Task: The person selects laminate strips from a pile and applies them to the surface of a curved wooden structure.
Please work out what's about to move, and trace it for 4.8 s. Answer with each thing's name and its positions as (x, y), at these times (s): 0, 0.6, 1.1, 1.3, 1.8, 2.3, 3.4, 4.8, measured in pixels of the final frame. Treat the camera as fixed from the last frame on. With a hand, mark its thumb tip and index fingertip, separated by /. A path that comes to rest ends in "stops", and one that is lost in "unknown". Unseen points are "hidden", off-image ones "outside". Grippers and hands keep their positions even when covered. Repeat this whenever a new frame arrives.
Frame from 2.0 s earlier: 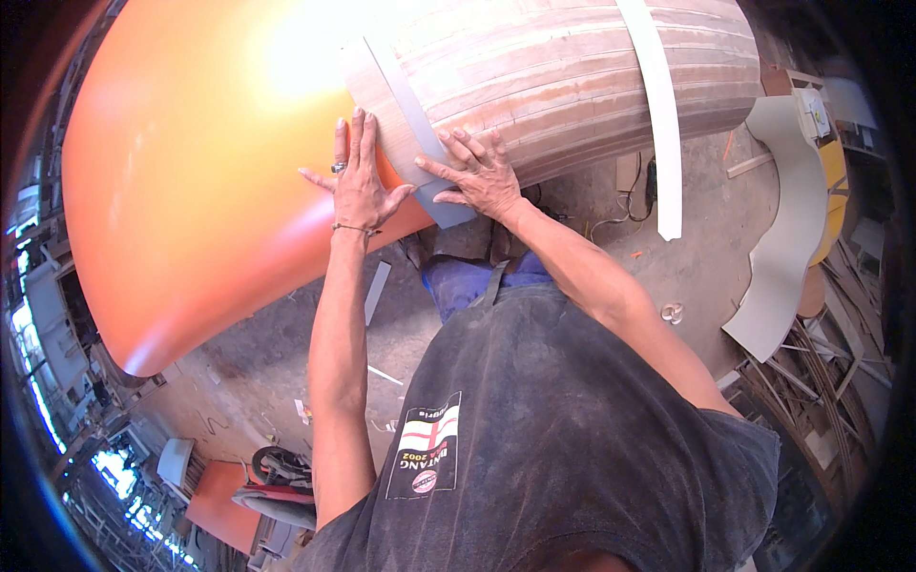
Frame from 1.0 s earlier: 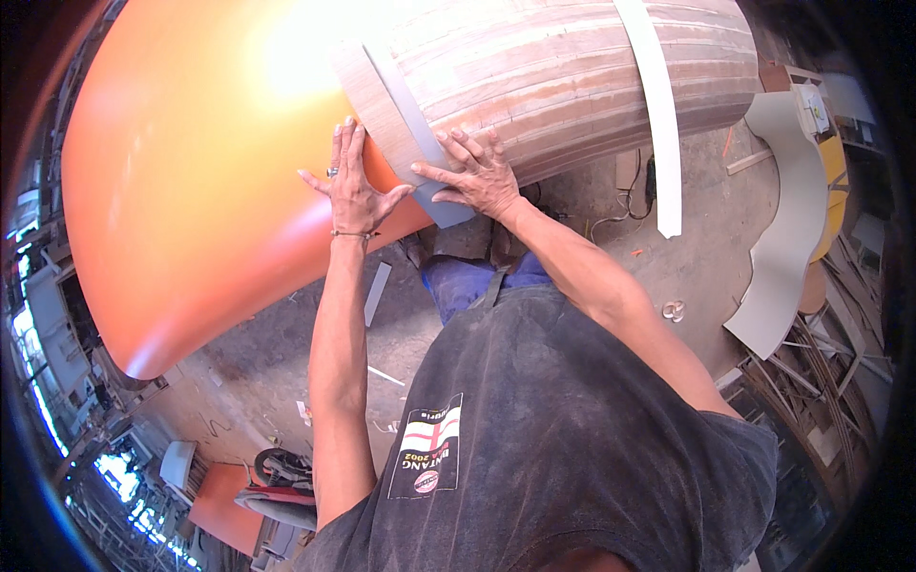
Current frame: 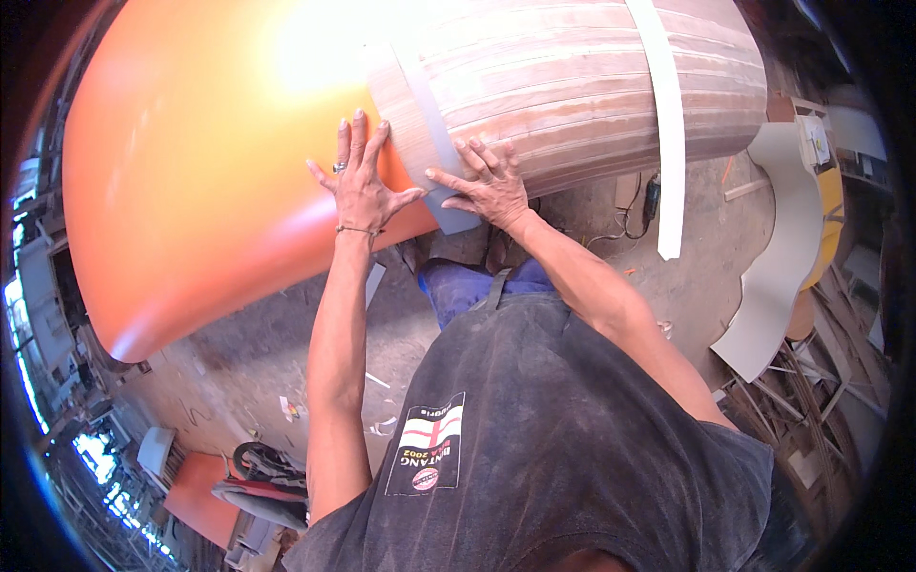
right hand: (442, 206)/(430, 173) (442, 208)/(428, 175) (424, 185)/(416, 139) stops

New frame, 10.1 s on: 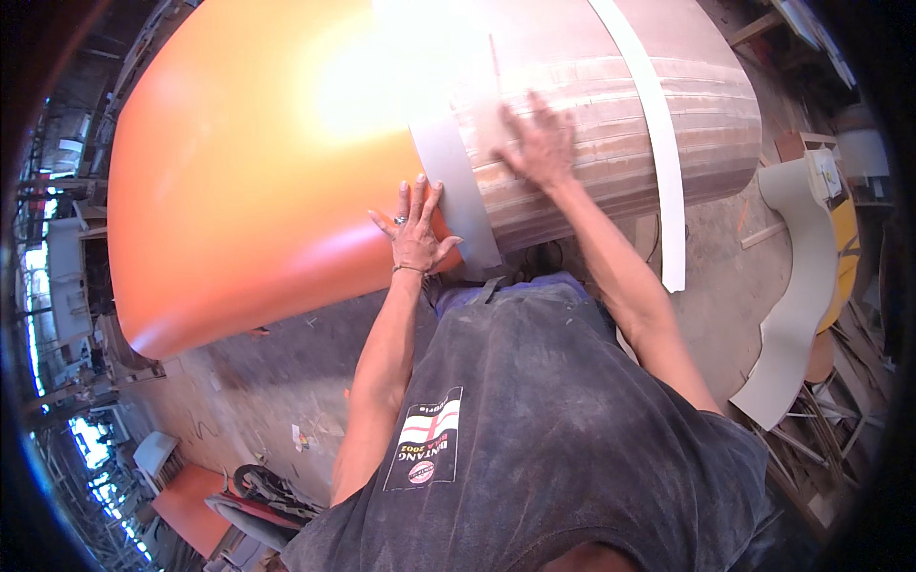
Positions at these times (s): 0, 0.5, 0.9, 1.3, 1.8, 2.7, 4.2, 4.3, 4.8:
short wood-grain laminate strip: (479, 89) (503, 64) stops
long grey laminate strip: (439, 134) (432, 134) (432, 125) (443, 114) (446, 115) (438, 120) (430, 103) (432, 102) (428, 69)
right hand: (489, 148)/(506, 101) (847, 403)/(887, 307) (471, 119)/(490, 61) (439, 178)/(451, 128) (436, 178)/(449, 130) (428, 172)/(441, 134) (431, 166)/(446, 120) (432, 166)/(448, 119) (440, 151)/(459, 110)

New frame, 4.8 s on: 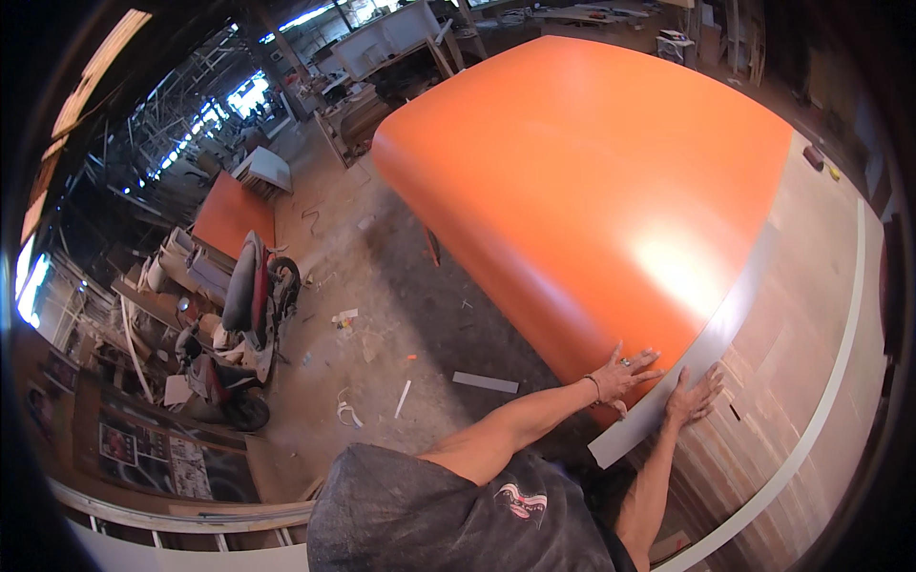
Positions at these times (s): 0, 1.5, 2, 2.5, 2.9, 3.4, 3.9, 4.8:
long grey laminate strip: (730, 317) (780, 170) stops
left hand: (618, 418)/(661, 369) (399, 368)/(395, 377) (380, 284)/(379, 296) (347, 250)/(347, 259) (332, 237)/(334, 241) (336, 201)/(339, 203) (368, 142)/(372, 142) (398, 123)/(400, 126)
right hand: (685, 367)/(717, 364) (466, 303)/(473, 305) (411, 241)/(417, 243) (413, 221)/(418, 228) (378, 187)/(383, 200) (378, 112)/(384, 115) (444, 92)/(449, 91) (449, 98)/(451, 99)

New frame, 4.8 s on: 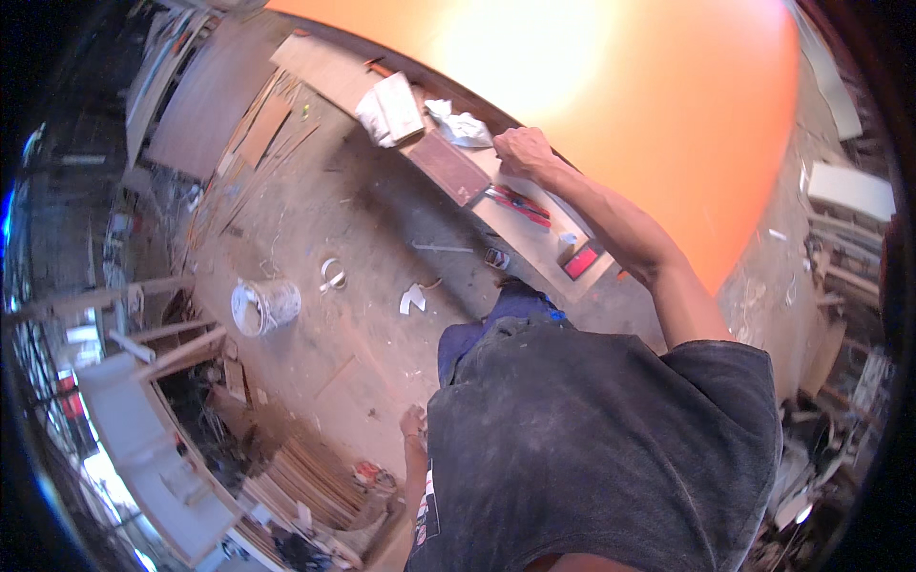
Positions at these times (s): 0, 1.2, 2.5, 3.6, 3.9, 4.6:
left hand: (418, 399)/(421, 394) (470, 357)/(471, 342) (745, 311)/(741, 301) (797, 184)/(792, 183) (800, 145)/(796, 144) (791, 119)/(787, 121)
right hand: (507, 154)/(506, 150) outside (812, 399)/(810, 400) (871, 202)/(869, 203) (838, 212)/(837, 216) (831, 119)/(831, 121)

